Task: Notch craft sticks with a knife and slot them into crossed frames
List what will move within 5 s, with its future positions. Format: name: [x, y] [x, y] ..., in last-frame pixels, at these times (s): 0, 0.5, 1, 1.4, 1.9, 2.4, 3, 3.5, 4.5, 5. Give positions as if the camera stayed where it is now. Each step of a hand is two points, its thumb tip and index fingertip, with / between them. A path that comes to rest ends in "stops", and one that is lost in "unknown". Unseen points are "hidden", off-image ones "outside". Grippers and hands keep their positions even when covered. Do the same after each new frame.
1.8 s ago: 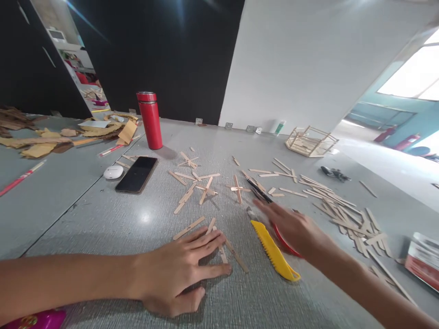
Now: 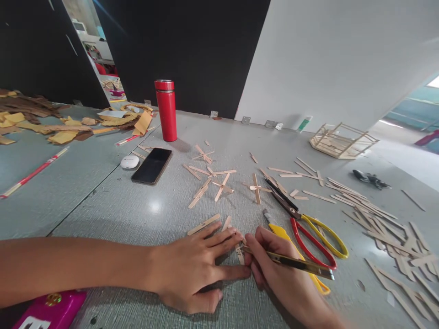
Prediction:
slim gold and black craft knife: [292, 262] [286, 268] [283, 273] [289, 271] [290, 266] [295, 262] [289, 266] [286, 266] [285, 263] [282, 257]
marked wooden craft stick: [241, 255] [242, 257] [241, 257] [241, 258] [241, 256] [240, 258] [239, 262] stops
left hand: [223, 300]/[254, 273] [222, 300]/[252, 271] [221, 293]/[252, 269] [221, 295]/[251, 269] [219, 288]/[253, 271] [213, 285]/[246, 285] [218, 286]/[247, 287] [221, 288]/[246, 286] [216, 290]/[247, 287] [214, 290]/[247, 287]
right hand: [244, 235]/[250, 262] [243, 235]/[255, 262] [241, 237]/[254, 262] [244, 236]/[256, 263] [244, 236]/[256, 262] [243, 247]/[259, 270] [240, 247]/[259, 271] [238, 247]/[257, 267] [235, 243]/[251, 272] [236, 242]/[250, 272]

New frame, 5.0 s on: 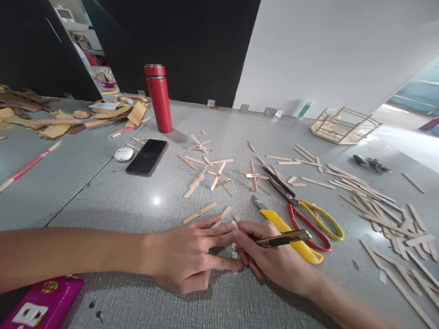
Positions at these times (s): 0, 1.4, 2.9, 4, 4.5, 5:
slim gold and black craft knife: [276, 240] [275, 241] [266, 223] [257, 216] [262, 221] [263, 221]
right hand: [231, 228]/[245, 256] [233, 222]/[246, 251] [240, 222]/[250, 251] [233, 222]/[247, 248] [241, 222]/[248, 251] [240, 220]/[248, 250]

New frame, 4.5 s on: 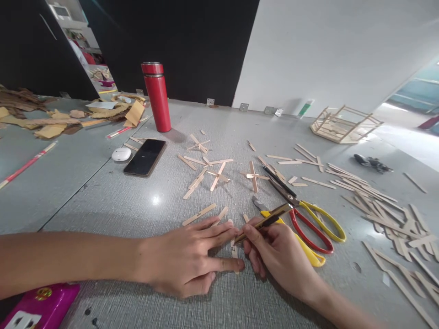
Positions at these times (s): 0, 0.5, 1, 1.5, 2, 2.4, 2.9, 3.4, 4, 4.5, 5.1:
slim gold and black craft knife: [263, 223] [264, 223] [254, 215] [252, 215] [252, 215] [265, 216] [283, 252] [284, 254] [280, 248] [279, 245] [273, 237]
right hand: [241, 224]/[249, 254] [241, 222]/[249, 253] [233, 221]/[243, 251] [235, 218]/[245, 248] [232, 220]/[244, 248] [240, 220]/[251, 248] [240, 225]/[250, 256] [242, 224]/[249, 256] [235, 223]/[248, 255] [234, 225]/[247, 257] [234, 219]/[242, 252]

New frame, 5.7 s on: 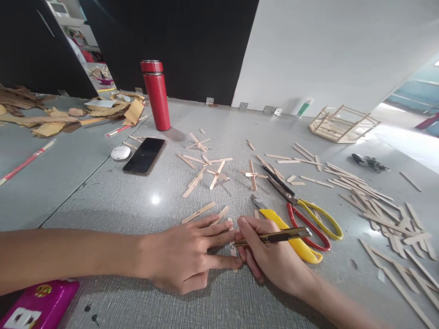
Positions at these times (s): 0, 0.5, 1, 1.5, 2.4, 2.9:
slim gold and black craft knife: [276, 237] [274, 236] [275, 237] [275, 236] [287, 273] [286, 256]
right hand: [237, 218]/[244, 248] [233, 218]/[244, 250] [236, 218]/[245, 248] [235, 219]/[244, 251] [235, 244]/[249, 261] [237, 236]/[253, 256]

